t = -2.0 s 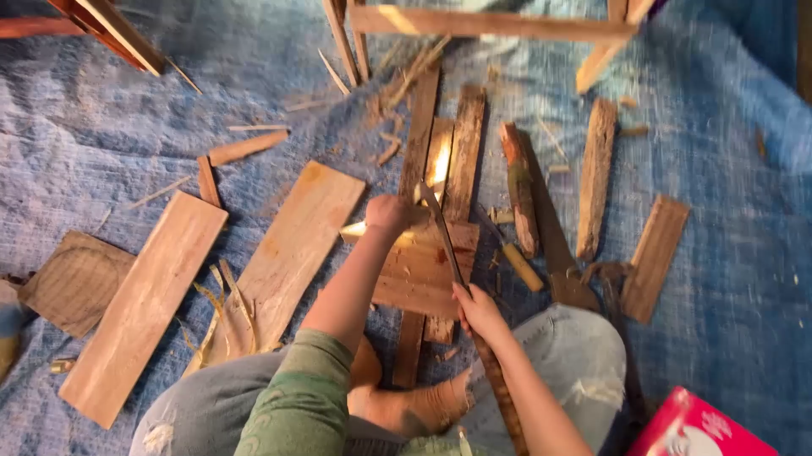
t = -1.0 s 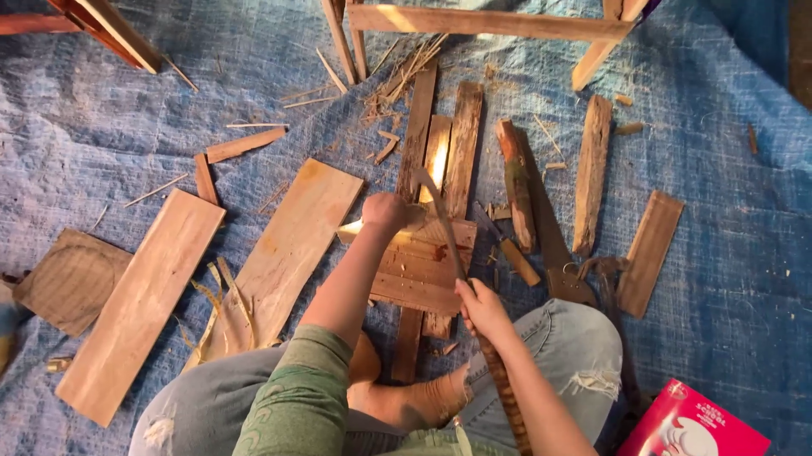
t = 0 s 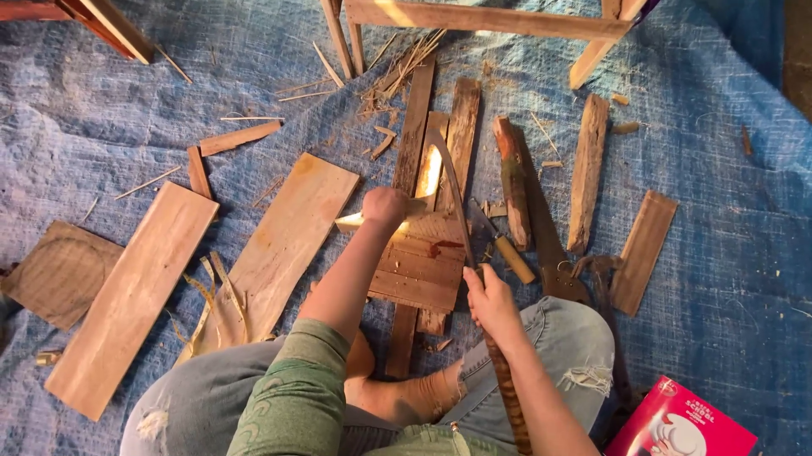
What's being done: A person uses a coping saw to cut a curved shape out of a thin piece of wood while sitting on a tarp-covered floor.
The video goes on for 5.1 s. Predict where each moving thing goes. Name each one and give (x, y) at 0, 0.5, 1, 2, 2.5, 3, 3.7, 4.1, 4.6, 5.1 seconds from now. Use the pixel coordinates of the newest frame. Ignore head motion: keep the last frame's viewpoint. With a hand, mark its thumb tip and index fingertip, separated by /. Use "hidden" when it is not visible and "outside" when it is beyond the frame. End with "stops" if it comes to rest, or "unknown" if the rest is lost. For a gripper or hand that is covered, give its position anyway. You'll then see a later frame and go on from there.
right hand: (468, 269)/(467, 285) (465, 273)/(464, 286) (455, 280)/(453, 294) (455, 279)/(453, 297) (473, 269)/(471, 284) (457, 279)/(457, 294) (468, 274)/(464, 288) stops

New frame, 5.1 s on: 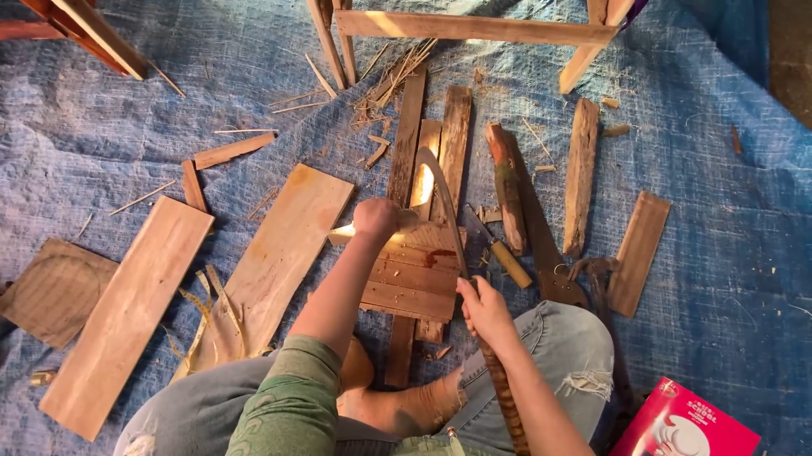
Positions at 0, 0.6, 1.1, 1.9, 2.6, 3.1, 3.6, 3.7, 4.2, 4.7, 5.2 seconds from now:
long-handled hooked machete: (468, 286) (455, 296) (458, 291) (456, 298) (454, 297) (455, 297) (457, 293) (462, 291) (452, 295) (453, 300) (459, 295)
right hand: (462, 281)/(459, 296) (448, 291)/(448, 308) (451, 287)/(449, 303) (450, 294)/(449, 310) (446, 292)/(447, 309) (448, 294)/(447, 311) (451, 290)/(449, 307) (457, 285)/(456, 305) (444, 293)/(445, 309) (444, 297)/(446, 313) (453, 293)/(452, 311)

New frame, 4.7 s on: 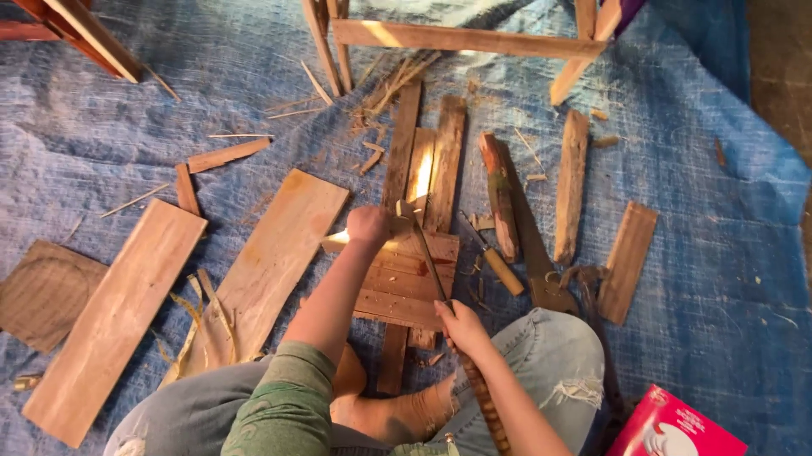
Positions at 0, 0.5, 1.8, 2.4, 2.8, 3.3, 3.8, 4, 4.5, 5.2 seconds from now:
long-handled hooked machete: (447, 305) (453, 300) (461, 298) (452, 294) (450, 293) (440, 298) (443, 299) (445, 300) (446, 307) (481, 311)
small curved wooden cutout: (367, 236) (367, 237) (367, 236) (364, 233) (364, 232) (361, 234) (361, 234) (363, 233) (365, 237) (436, 240)
left hand: (389, 231)/(383, 228) (389, 238)/(382, 229) (389, 237)/(381, 229) (379, 221)/(375, 222) (374, 221)/(371, 223) (372, 219)/(369, 223) (373, 221)/(370, 225) (374, 220)/(370, 223) (379, 226)/(374, 226) (437, 234)/(427, 226)
right hand: (438, 303)/(440, 319) (447, 299)/(446, 316) (455, 294)/(452, 310) (444, 289)/(444, 306) (443, 288)/(443, 304) (431, 294)/(432, 313) (435, 296)/(436, 314) (437, 296)/(437, 312) (438, 305)/(439, 321) (476, 310)/(482, 312)

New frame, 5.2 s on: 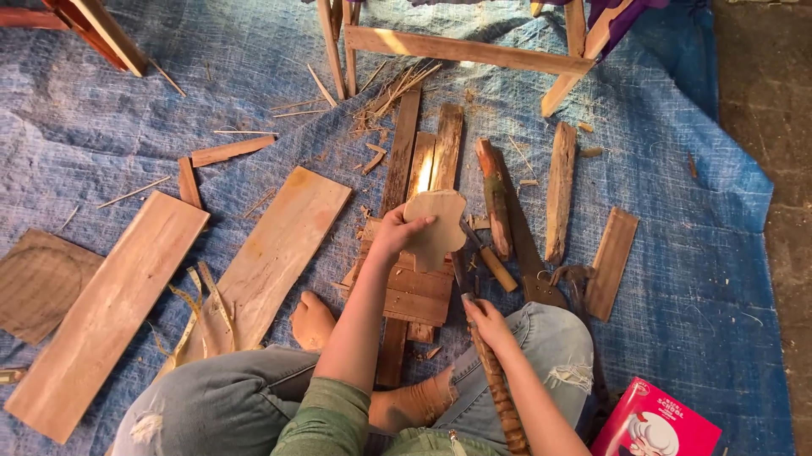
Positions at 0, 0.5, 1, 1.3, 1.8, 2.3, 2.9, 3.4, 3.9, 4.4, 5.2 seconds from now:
long-handled hooked machete: (469, 301) (475, 298) (479, 296) (479, 296) (480, 302) (478, 296) (450, 289) (437, 283) (433, 281) (430, 286) (436, 284)
small curved wooden cutout: (433, 227) (431, 238) (427, 243) (425, 250) (440, 257) (418, 247) (369, 225) (363, 229) (369, 228) (367, 230) (364, 231)
left hand: (434, 221)/(425, 215) (420, 229)/(407, 197) (414, 238)/(405, 222) (413, 240)/(405, 229) (427, 247)/(411, 222) (425, 243)/(418, 235) (388, 216)/(386, 216) (383, 213)/(377, 216) (385, 225)/(376, 219) (385, 226)/(373, 218) (376, 218)/(371, 220)
right hand: (466, 300)/(470, 304) (471, 293)/(476, 296) (475, 290)/(476, 295) (477, 290)/(481, 291) (455, 275)/(459, 259) (474, 274)/(490, 254) (441, 296)/(448, 269) (428, 284)/(434, 286) (424, 281)/(433, 280) (421, 288)/(431, 287) (427, 283)/(434, 284)

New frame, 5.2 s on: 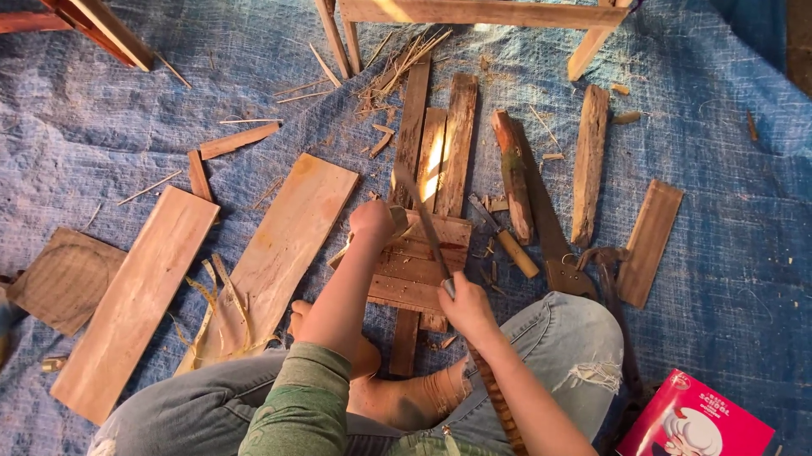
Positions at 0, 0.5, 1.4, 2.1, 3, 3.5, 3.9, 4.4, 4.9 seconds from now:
long-handled hooked machete: (450, 290) (445, 292) (443, 286) (442, 286) (438, 283) (439, 280) (444, 278) (447, 275) (474, 299)
small curved wooden cutout: (374, 233) (372, 236) (362, 238) (362, 240) (364, 233) (362, 230) (361, 232) (359, 234) (415, 221)
left hand: (386, 219)/(382, 221) (384, 223)/(379, 222) (379, 221)/(374, 223) (374, 224)/(374, 226) (384, 214)/(384, 221) (383, 211)/(381, 219) (382, 212)/(383, 221) (379, 216)/(381, 218) (422, 222)/(416, 206)
right hand: (439, 291)/(448, 290) (433, 293)/(444, 298) (434, 284)/(442, 289) (432, 288)/(441, 292) (430, 283)/(438, 289) (429, 280)/(442, 290) (432, 278)/(445, 288) (433, 276)/(443, 288) (459, 302)/(463, 303)

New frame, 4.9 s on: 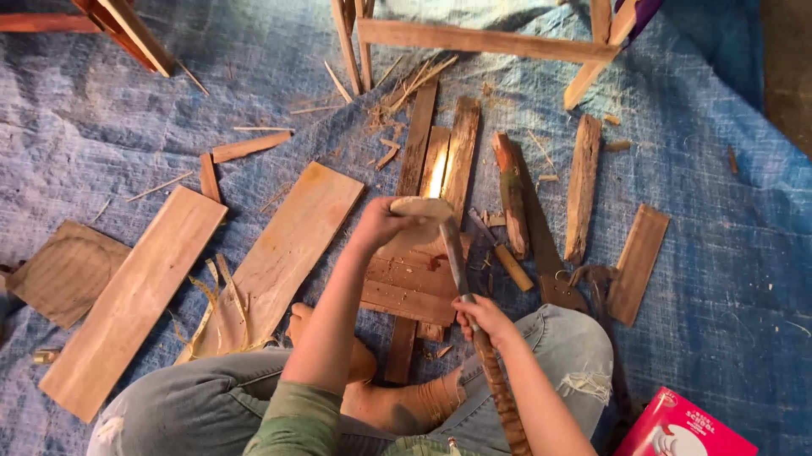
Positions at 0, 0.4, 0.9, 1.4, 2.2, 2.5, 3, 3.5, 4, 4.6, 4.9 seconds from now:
long-handled hooked machete: (467, 301) (469, 307) (467, 308) (471, 312) (475, 315) (475, 315) (480, 309) (461, 305) (453, 302) (435, 296) (423, 299)
small curved wooden cutout: (415, 223) (430, 241) (436, 251) (424, 270) (444, 281) (448, 282) (401, 255) (385, 243) (362, 246) stops
left hand: (421, 224)/(417, 209) (436, 237)/(431, 226) (433, 229)/(426, 206) (414, 243)/(403, 224) (437, 258)/(433, 232) (438, 260)/(434, 233) (417, 251)/(413, 232) (408, 245)/(404, 238) (387, 232)/(383, 234) (356, 245)/(356, 240) (366, 253)/(363, 240)
right hand: (452, 304)/(456, 305) (454, 306)/(456, 310) (453, 306)/(454, 305) (459, 309)/(457, 309) (455, 283)/(460, 275) (467, 276)/(467, 268) (467, 315)/(468, 308) (454, 324)/(461, 302) (445, 300)/(446, 316) (427, 297)/(431, 304) (413, 302)/(424, 305)

